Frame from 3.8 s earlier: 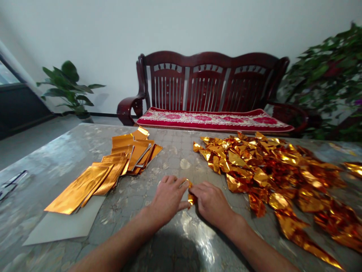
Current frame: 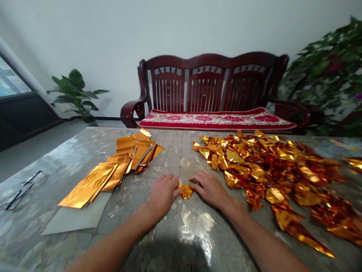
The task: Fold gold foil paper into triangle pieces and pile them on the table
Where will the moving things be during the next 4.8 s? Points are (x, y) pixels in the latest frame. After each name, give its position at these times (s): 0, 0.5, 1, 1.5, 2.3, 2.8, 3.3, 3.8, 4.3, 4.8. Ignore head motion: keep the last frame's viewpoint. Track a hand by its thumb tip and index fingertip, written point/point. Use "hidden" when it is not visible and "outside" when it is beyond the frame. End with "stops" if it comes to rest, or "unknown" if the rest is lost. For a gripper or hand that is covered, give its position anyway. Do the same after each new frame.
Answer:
gold foil paper piece: (185, 192) (187, 196) (190, 190) (191, 183) (201, 182) (197, 191) (194, 196) (195, 200) (194, 202) (186, 181)
left hand: (180, 190)/(177, 187) (180, 194)/(178, 193) (186, 190)/(185, 191) (182, 186)/(186, 188) (186, 169)/(187, 174) (197, 177)/(192, 183) (188, 185)/(190, 188) (188, 189)/(189, 195) (191, 189)/(191, 195) (184, 171)/(181, 176)
right hand: (193, 185)/(191, 184) (194, 190)/(194, 187) (191, 190)/(192, 195) (204, 178)/(196, 180) (203, 172)/(199, 174) (197, 179)/(194, 183) (195, 181)/(193, 183) (199, 186)/(198, 189) (203, 186)/(197, 190) (201, 188)/(190, 187)

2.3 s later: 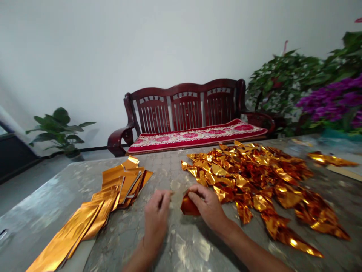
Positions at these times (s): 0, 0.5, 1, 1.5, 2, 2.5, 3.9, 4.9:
gold foil paper piece: (189, 204) (187, 215) (185, 221) (187, 226) (186, 229) (175, 206) (171, 202) (171, 205)
left hand: (173, 193)/(175, 197) (184, 200)/(181, 207) (178, 210)/(181, 213) (179, 214)/(181, 221) (181, 214)/(182, 221) (172, 195)/(170, 201) (181, 204)/(179, 203) (181, 206)/(174, 201)
right hand: (189, 193)/(186, 195) (186, 201)/(183, 206) (184, 204)/(183, 206) (189, 209)/(189, 212) (193, 208)/(188, 213) (191, 210)/(180, 212) (186, 202)/(182, 197) (182, 198)/(180, 203)

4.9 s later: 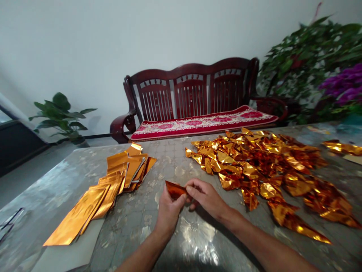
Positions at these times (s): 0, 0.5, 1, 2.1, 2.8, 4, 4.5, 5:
gold foil paper piece: (176, 190) (179, 195) (178, 195) (176, 188) (176, 193) (179, 194) (184, 184) (182, 185)
left hand: (186, 192)/(179, 187) (185, 196)/(177, 181) (183, 197)/(178, 187) (177, 191)/(171, 174) (178, 193)/(179, 190) (178, 189)/(180, 185) (175, 189)/(172, 184) (173, 186)/(171, 185)
right hand: (188, 185)/(186, 189) (190, 187)/(188, 192) (186, 192)/(183, 192) (189, 194)/(182, 190) (188, 192)/(185, 191) (187, 191)/(186, 180) (192, 185)/(193, 173) (190, 186)/(193, 176)

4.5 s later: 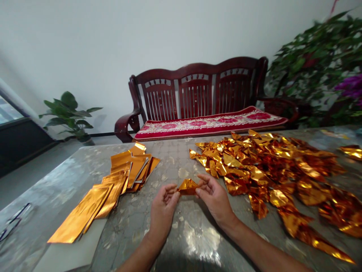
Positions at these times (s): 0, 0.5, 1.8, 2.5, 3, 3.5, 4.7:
left hand: (179, 192)/(176, 186) (176, 189)/(174, 187) (181, 191)/(177, 186) (180, 193)/(182, 182) (183, 194)/(186, 185) (183, 189)/(184, 183) (187, 189)/(187, 192)
right hand: (196, 189)/(198, 177) (195, 189)/(197, 179) (193, 193)/(190, 186) (194, 193)/(190, 186) (197, 191)/(190, 188) (196, 186)/(192, 187) (194, 189)/(193, 192)

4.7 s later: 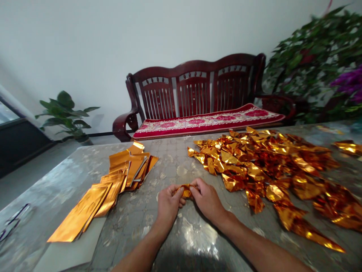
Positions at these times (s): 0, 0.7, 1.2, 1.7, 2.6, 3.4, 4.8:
gold foil paper piece: (186, 191) (186, 191) (182, 182) (184, 189) (185, 182) (184, 185) (185, 186)
left hand: (185, 186)/(186, 190) (187, 184)/(186, 189) (183, 180)/(182, 185) (185, 186)/(181, 190) (183, 185)/(178, 181) (167, 176)/(174, 172) (180, 178)/(180, 182)
right hand: (192, 186)/(191, 189) (190, 187)/(190, 192) (195, 180)/(190, 177) (191, 185)/(185, 183) (193, 182)/(192, 185) (197, 188)/(197, 187) (199, 192)/(195, 193)

